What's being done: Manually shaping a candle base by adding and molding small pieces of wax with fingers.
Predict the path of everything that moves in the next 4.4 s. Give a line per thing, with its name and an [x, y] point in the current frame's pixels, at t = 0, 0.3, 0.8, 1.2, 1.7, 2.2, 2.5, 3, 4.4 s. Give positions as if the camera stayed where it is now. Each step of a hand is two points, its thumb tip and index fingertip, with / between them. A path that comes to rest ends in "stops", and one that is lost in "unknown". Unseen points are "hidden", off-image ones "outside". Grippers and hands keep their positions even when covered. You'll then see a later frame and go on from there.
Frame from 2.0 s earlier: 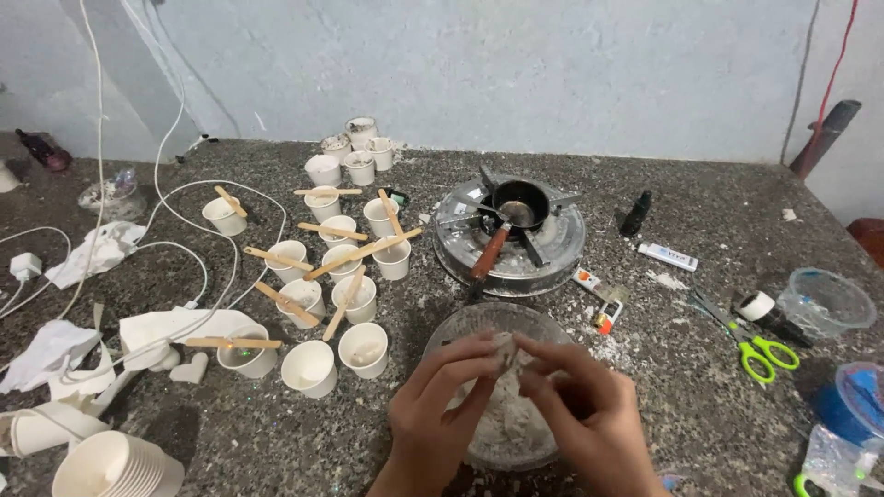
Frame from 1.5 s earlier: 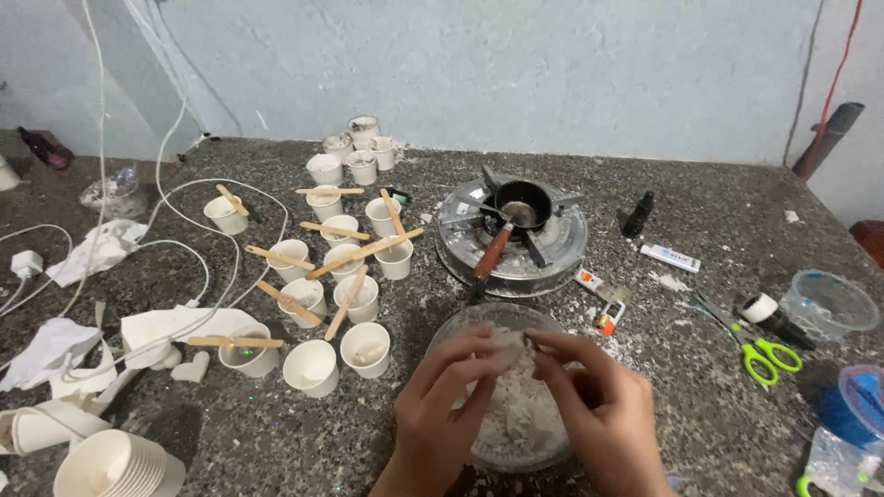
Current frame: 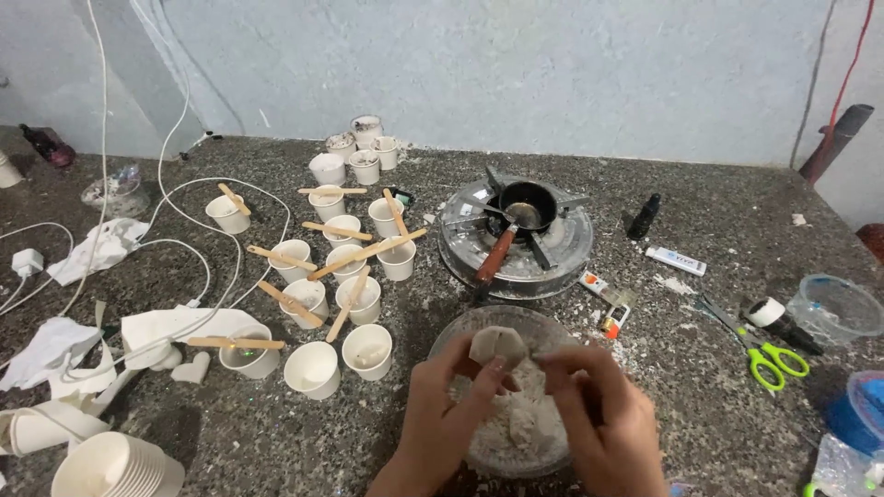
whitish wax block: [497, 347] [497, 354] [494, 364] stops
small metal blade: [539, 363] [526, 375] [519, 378] [515, 386] [520, 378] [517, 379] stops
left hand: [503, 358]/[513, 353] [499, 361]/[517, 358] [493, 365]/[509, 377] [487, 352]/[512, 361] [492, 356]/[513, 367] [490, 356]/[514, 369] [486, 353]/[512, 355] [490, 356]/[508, 376] [487, 360]/[509, 360]
right hand: [553, 376]/[543, 365] [535, 391]/[534, 359] [533, 393]/[532, 392] [523, 396]/[507, 369] [531, 390]/[518, 378] [532, 391]/[533, 393] [526, 399]/[516, 372] [528, 393]/[526, 394] [527, 392]/[523, 390]

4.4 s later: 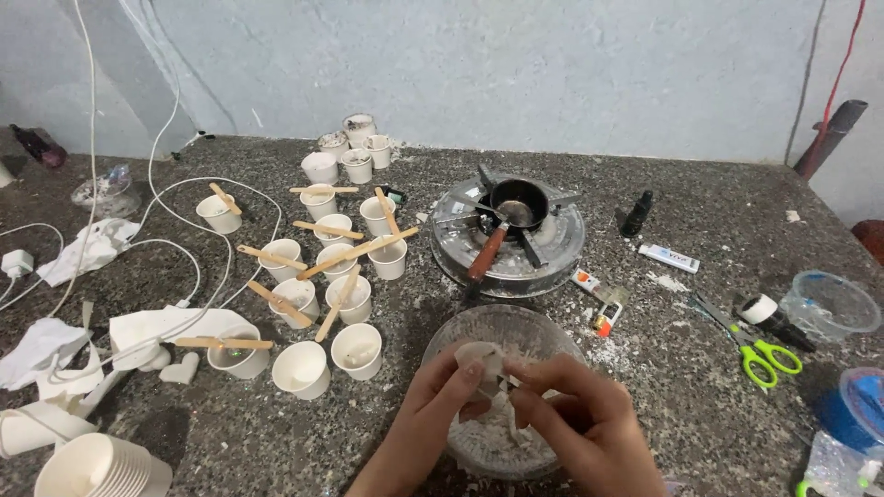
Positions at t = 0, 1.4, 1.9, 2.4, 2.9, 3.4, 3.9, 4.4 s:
small metal blade: [504, 382] [482, 403] [491, 396] [488, 394] [486, 392] [482, 394] [479, 396] hidden
left hand: [478, 360]/[500, 360] [453, 343]/[469, 380] [459, 349]/[475, 392] [456, 347]/[471, 388] [453, 343]/[472, 386] [459, 350]/[480, 399] [452, 345]/[477, 390] [451, 346]/[474, 395]
right hand: [517, 392]/[514, 390] [490, 415]/[495, 420] [500, 409]/[510, 416] [505, 402]/[503, 399] [497, 404]/[499, 405] [540, 386]/[526, 381] [486, 409]/[492, 412] [526, 386]/[520, 389]

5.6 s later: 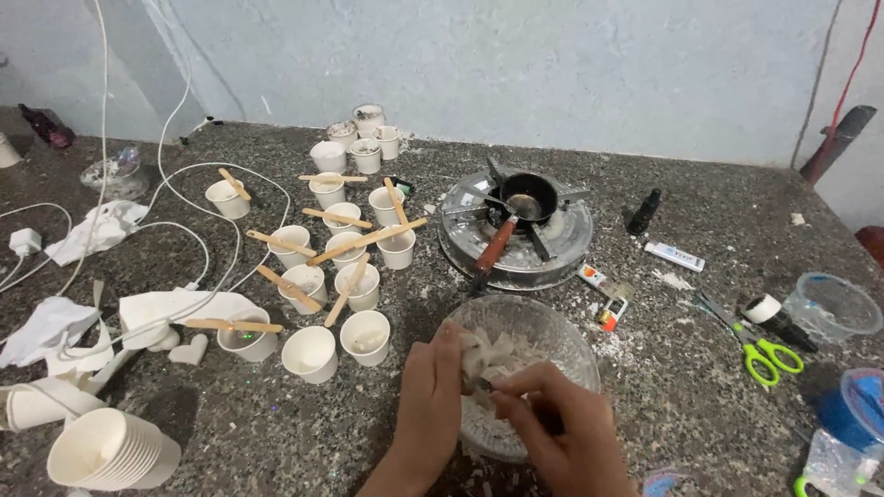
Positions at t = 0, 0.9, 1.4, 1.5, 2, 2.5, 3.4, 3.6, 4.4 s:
whitish wax block: [470, 359] [476, 360] [483, 357] [489, 357] [493, 335] [493, 335] [489, 348] stops
small metal blade: [485, 387] [495, 371] [502, 368] [510, 367] [520, 345] [530, 344] [497, 383] [504, 383] [501, 371]
left hand: [452, 331]/[473, 380] [461, 330]/[473, 384] [472, 323]/[469, 381] [484, 320]/[471, 379] [480, 306]/[483, 361] [482, 312]/[490, 335] [474, 322]/[486, 372] [469, 321]/[499, 358] [469, 320]/[492, 367]
right hand: [495, 402]/[499, 400] [507, 383]/[506, 381] [511, 381]/[506, 357] [517, 381]/[506, 353] [531, 360]/[519, 346] [537, 362]/[534, 352] [513, 395]/[516, 394] [515, 392]/[520, 392] [515, 384]/[515, 382]

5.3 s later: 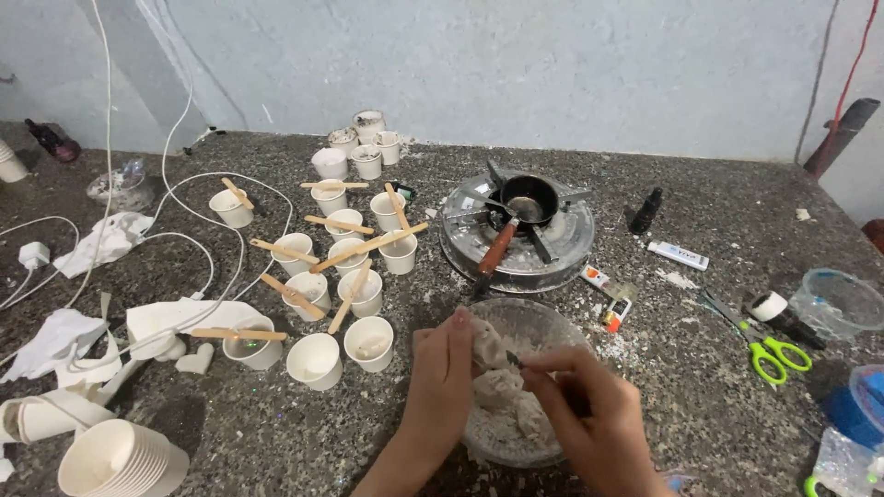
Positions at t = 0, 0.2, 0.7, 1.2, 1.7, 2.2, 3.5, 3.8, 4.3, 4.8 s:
whitish wax block: [485, 345] [486, 348] [486, 348] [490, 346] [488, 348] [490, 350] [479, 339] [471, 333] [466, 328] [473, 338]
small metal blade: [514, 360] [501, 370] [495, 378] [503, 376] [503, 370] [505, 360] [521, 360] [528, 354] [520, 345] [516, 352]
left hand: [464, 318]/[487, 363] [466, 322]/[482, 363] [465, 324]/[485, 360] [468, 330]/[493, 349] [470, 327]/[494, 371] [476, 321]/[488, 374] [468, 314]/[475, 357] [493, 326]/[477, 355] [483, 320]/[475, 352] [453, 310]/[463, 293]
right hand: [527, 382]/[523, 371] [513, 387]/[511, 380] [508, 391]/[507, 388] [509, 386]/[504, 338] [510, 379]/[504, 340] [515, 371]/[504, 348] [527, 372]/[527, 361] [545, 353]/[528, 359] [527, 366]/[520, 344] [524, 373]/[517, 356]

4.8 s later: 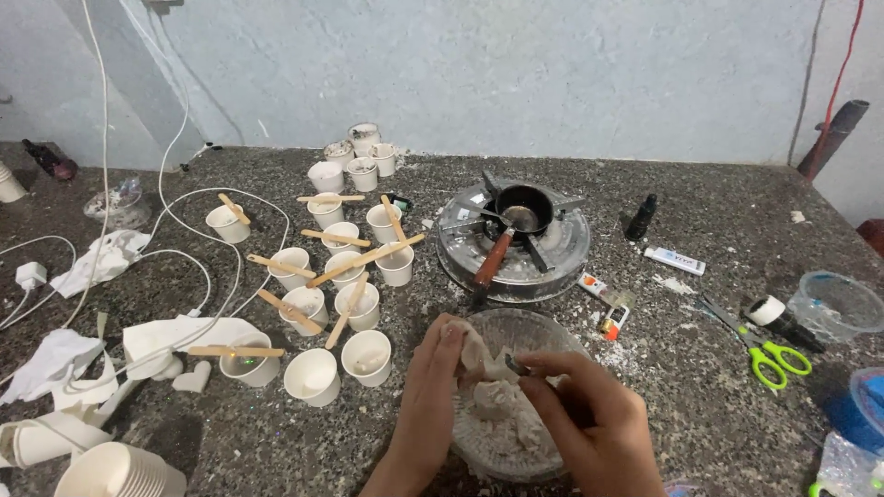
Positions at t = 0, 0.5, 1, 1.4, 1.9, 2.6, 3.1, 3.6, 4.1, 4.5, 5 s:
whitish wax block: [472, 351] [487, 355] [492, 362] [488, 357] stops
small metal blade: [515, 364] [501, 385] [512, 370] [503, 384] [500, 387] [510, 374] [504, 381] stops
left hand: [451, 324]/[461, 306] [468, 339]/[495, 358] [482, 345]/[506, 360] [472, 340]/[494, 365] [470, 339]/[497, 356] [479, 346]/[506, 363] [472, 345]/[496, 356] stops
right hand: [524, 386]/[517, 369] [514, 401]/[510, 395] [527, 388]/[519, 379] [514, 400]/[512, 400] [514, 402]/[511, 403] [526, 390]/[518, 387] [515, 398]/[513, 396] [511, 402]/[509, 400] stops

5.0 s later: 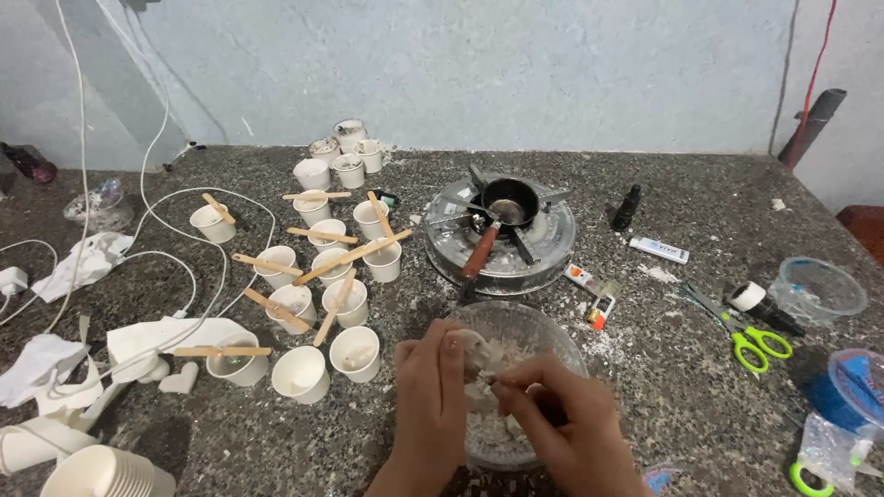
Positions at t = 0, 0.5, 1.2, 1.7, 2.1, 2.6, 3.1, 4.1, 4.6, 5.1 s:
right hand: [499, 392]/[500, 396] [506, 384]/[505, 377] [506, 383]/[505, 387] [502, 390]/[501, 395] [498, 393]/[497, 394] [505, 383]/[504, 386] [500, 391]/[500, 396] [499, 397]/[503, 406] [503, 385]/[514, 394] [499, 388]/[506, 402]

